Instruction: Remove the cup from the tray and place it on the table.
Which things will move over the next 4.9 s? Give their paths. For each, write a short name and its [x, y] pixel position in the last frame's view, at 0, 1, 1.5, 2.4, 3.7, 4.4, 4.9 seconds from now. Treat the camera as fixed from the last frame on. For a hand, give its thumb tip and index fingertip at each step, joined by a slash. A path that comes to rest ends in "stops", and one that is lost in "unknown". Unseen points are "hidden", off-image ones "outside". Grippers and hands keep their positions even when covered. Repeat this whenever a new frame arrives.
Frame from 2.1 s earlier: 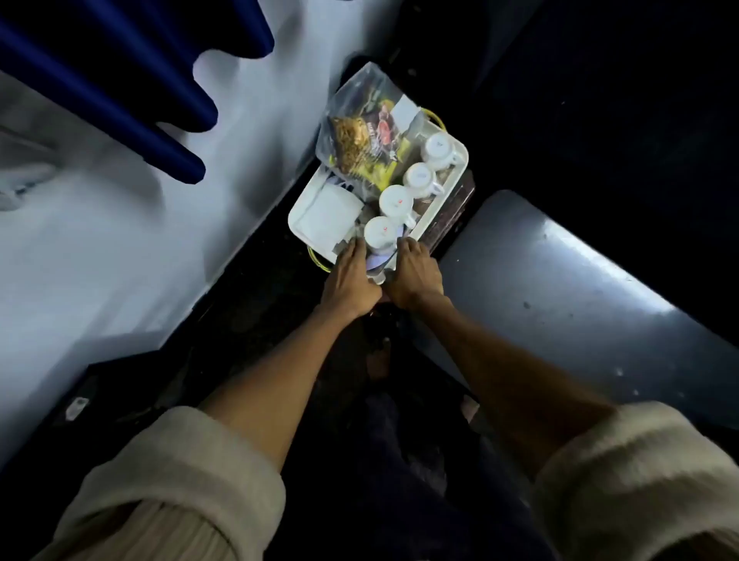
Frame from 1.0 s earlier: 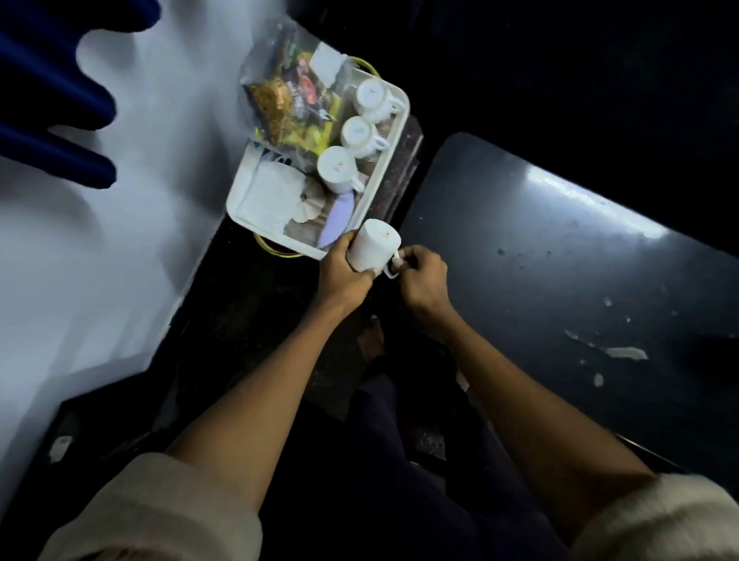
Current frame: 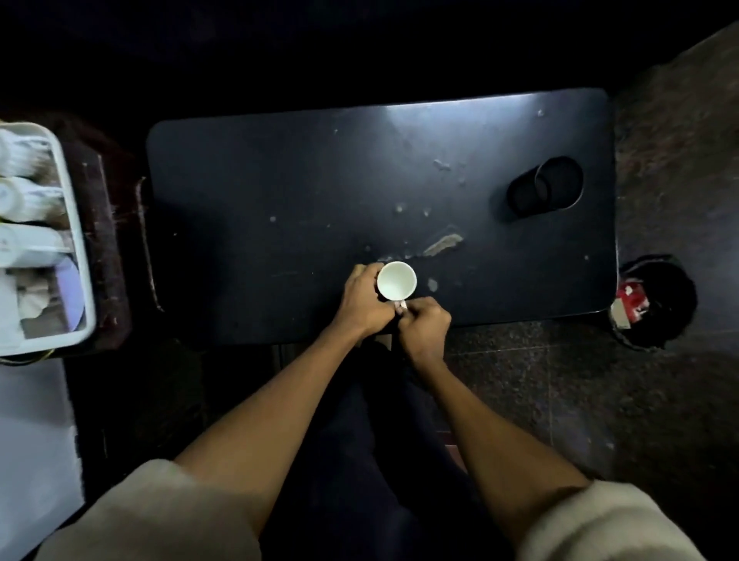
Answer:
tall white mug: [396, 281] [407, 286] [407, 286] [407, 286] [407, 286] [396, 287] [379, 305]
tall white mug: [28, 246] [28, 246] [28, 246] [33, 248] [306, 299] [306, 301] [309, 304]
left hand: [400, 308]/[387, 271] [311, 298]/[284, 261] [86, 314]/[51, 285] [40, 291]/outside [319, 312]/[296, 281] [315, 323]/[293, 284] [312, 331]/[295, 286]
right hand: [405, 313]/[402, 319] [316, 299]/[320, 272] [85, 302]/[88, 277] [62, 267]/[58, 275] [321, 340]/[314, 324] [392, 304]/[405, 268] [372, 329]/[389, 285]

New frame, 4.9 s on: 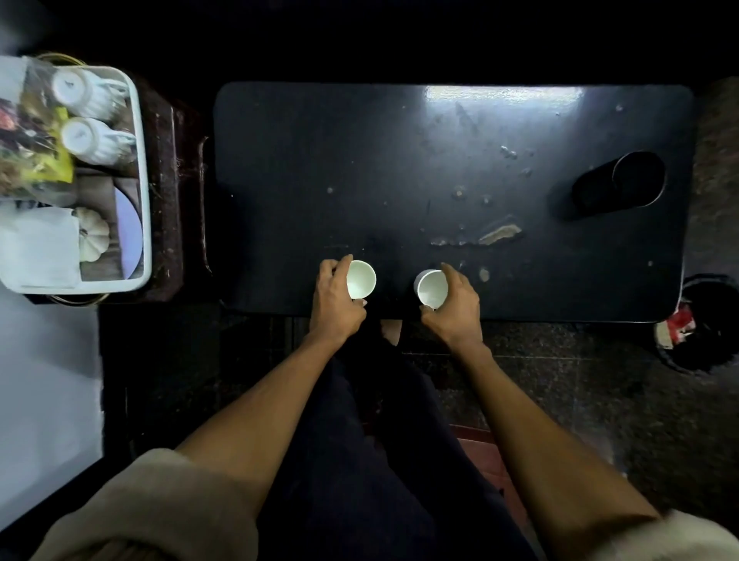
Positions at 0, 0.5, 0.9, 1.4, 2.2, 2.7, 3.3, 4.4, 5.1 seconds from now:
ribbed white teacup: [91, 140] [91, 140] [91, 140] [91, 140] [92, 141] [82, 159] [260, 203] [355, 219] [350, 217]
left hand: [361, 306]/[349, 258] [360, 311]/[351, 266] [353, 308]/[337, 263] [284, 274]/[262, 234] [79, 212]/[51, 165] [94, 195]/[52, 156] [252, 217]/[259, 223] [334, 238]/[347, 216] [312, 230]/[309, 205]
right hand: [422, 311]/[444, 268] [424, 311]/[442, 265] [434, 291]/[446, 259] [327, 251]/[330, 220] [105, 163]/[121, 126] [74, 152]/[93, 161] [232, 214]/[252, 180] [343, 232]/[361, 213] [346, 223]/[351, 179]

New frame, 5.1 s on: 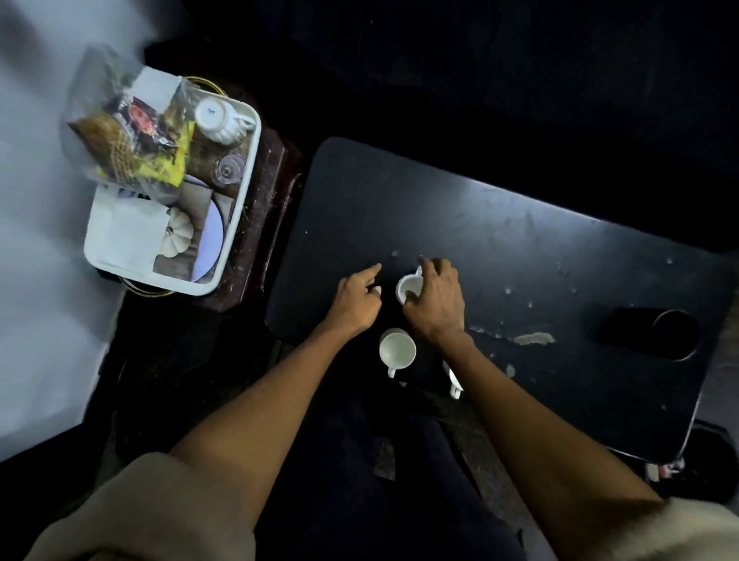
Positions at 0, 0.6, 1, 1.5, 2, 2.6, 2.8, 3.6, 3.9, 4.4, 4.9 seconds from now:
tall white mug: [454, 378] [454, 378] [454, 378] [454, 378] [454, 378] [454, 378] [454, 378] [454, 378] [454, 378] [459, 365] [463, 366]
ribbed white teacup: [219, 120] [219, 120] [219, 119] [221, 167] [383, 243] [504, 312] [494, 317] [485, 312] stops
left hand: [375, 292]/[376, 267] [239, 204]/[227, 169] [218, 163]/[197, 133] [232, 162]/[199, 148] [384, 264]/[381, 246] [436, 328]/[438, 296] [420, 328]/[412, 291] [414, 310]/[406, 274] [413, 316]/[396, 275] [401, 373]/[391, 330] [403, 374]/[391, 330]
right hand: [408, 297]/[422, 259] [236, 180]/[258, 152] [230, 134]/[246, 115] [229, 156]/[237, 168] [375, 249]/[389, 226] [493, 309]/[510, 305] [477, 316]/[499, 314] [469, 322]/[497, 310] [465, 330]/[514, 318] [445, 374]/[477, 358] [448, 374]/[481, 360]

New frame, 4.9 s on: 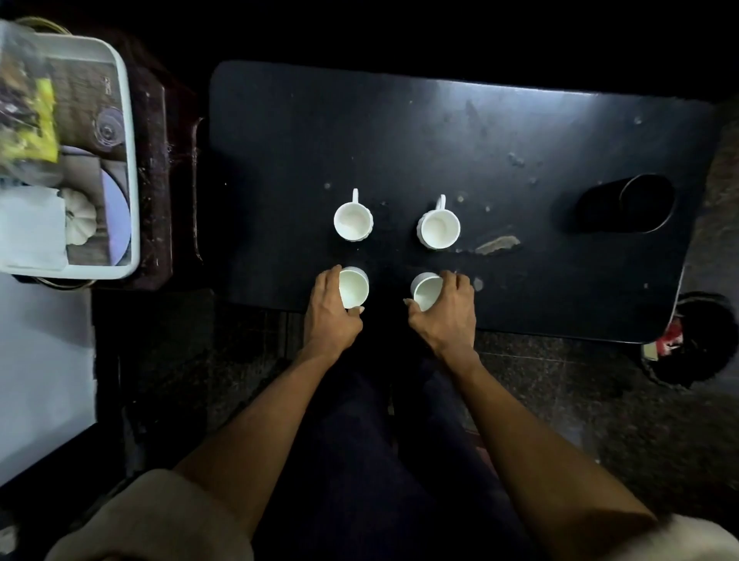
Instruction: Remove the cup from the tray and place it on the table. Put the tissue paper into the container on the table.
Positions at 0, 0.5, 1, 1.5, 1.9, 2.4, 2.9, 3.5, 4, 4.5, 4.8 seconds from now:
stack of white tissue paper: [31, 228] [31, 228] [31, 228] [31, 228] [26, 229] [14, 234] [16, 240] [66, 238] [228, 257] [409, 285] [456, 280]
left hand: [360, 312]/[338, 270] [339, 300]/[308, 253] [176, 271]/[133, 236] [61, 270]/[6, 243] [54, 272]/[20, 245] [49, 265]/[22, 243] [53, 276]/[25, 247] [35, 259]/[39, 255] [177, 266]/[177, 260] [363, 285]/[359, 274] [411, 288]/[401, 260]
right hand: [406, 301]/[440, 279] [363, 293]/[383, 244] [170, 258]/[181, 204] [51, 239]/[72, 207] [5, 213]/[57, 208] [3, 230]/[41, 213] [7, 240]/[32, 228] [41, 247]/[50, 229] [221, 237]/[233, 220] [438, 284]/[439, 252] [498, 288]/[499, 269]

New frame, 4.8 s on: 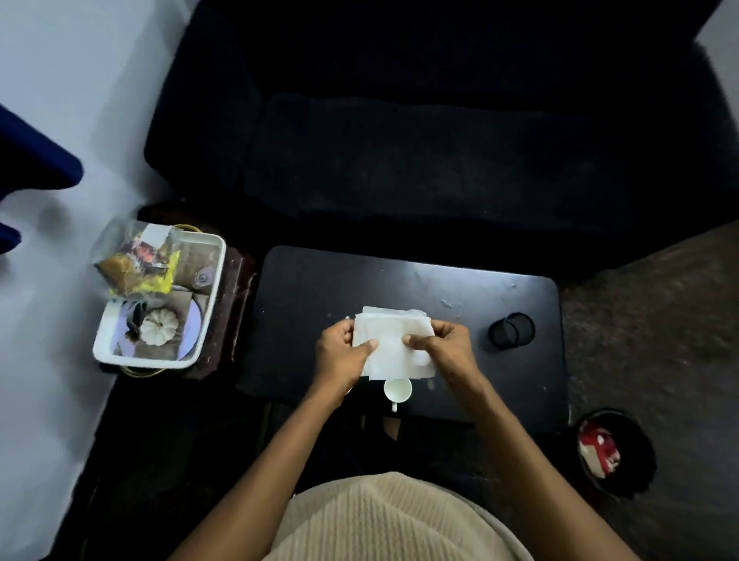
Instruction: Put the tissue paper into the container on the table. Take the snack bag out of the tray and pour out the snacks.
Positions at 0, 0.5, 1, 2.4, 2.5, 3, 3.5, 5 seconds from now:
stack of white tissue paper: [394, 344] [470, 358] [535, 341] [518, 327] [516, 327] [468, 361] [451, 369] hidden
black cylindrical container: [512, 331] [512, 331] [512, 331] [511, 335] [509, 335] [461, 368] [446, 375] hidden
left hand: [373, 344]/[369, 332] [447, 359]/[445, 353] [523, 355]/[512, 354] [518, 353]/[497, 328] [516, 354]/[496, 330] [476, 382]/[462, 364] [458, 389]/[436, 372] [161, 339]/[149, 323]
right hand: [408, 342]/[409, 335] [477, 356]/[479, 354] [551, 344]/[561, 332] [532, 335]/[529, 321] [531, 336]/[522, 320] [482, 375]/[472, 355] [464, 381]/[456, 366] [170, 322]/[174, 294]

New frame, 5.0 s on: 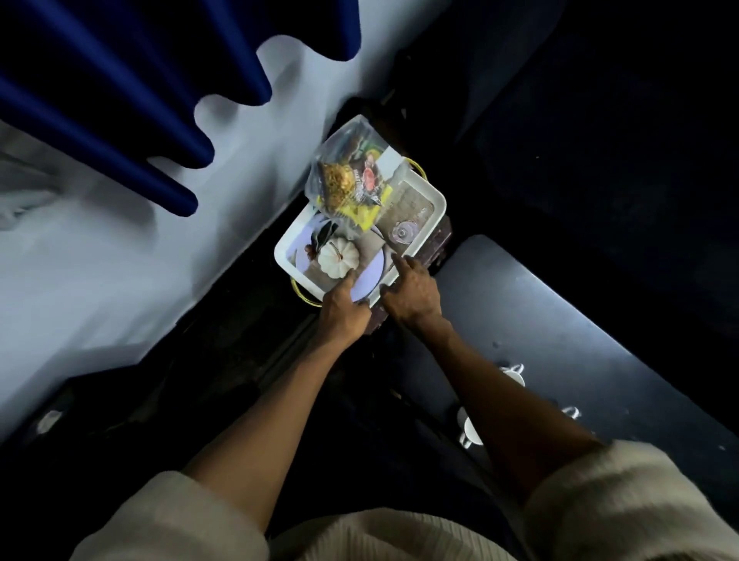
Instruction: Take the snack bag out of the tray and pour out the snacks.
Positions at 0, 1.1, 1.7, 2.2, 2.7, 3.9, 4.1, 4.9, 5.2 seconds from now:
clear zip bag of snacks: [352, 177] [369, 192] [387, 216] [385, 209] [402, 264] [462, 337] [477, 337] [508, 384] [489, 376]
left hand: [365, 302]/[356, 272] [307, 197]/[306, 189] [341, 207]/[338, 210] [378, 256]/[379, 247] [396, 270]/[398, 273] [549, 303]/[520, 314] [554, 304]/[545, 318] [608, 319]/[591, 342] [602, 310]/[592, 340]
right hand: [384, 291]/[395, 256] [375, 226]/[375, 224] [387, 254]/[414, 249] [379, 233]/[382, 231] [406, 276]/[404, 282] [523, 328]/[514, 329] [549, 327]/[547, 334] [614, 342]/[600, 362] [619, 306]/[600, 333]

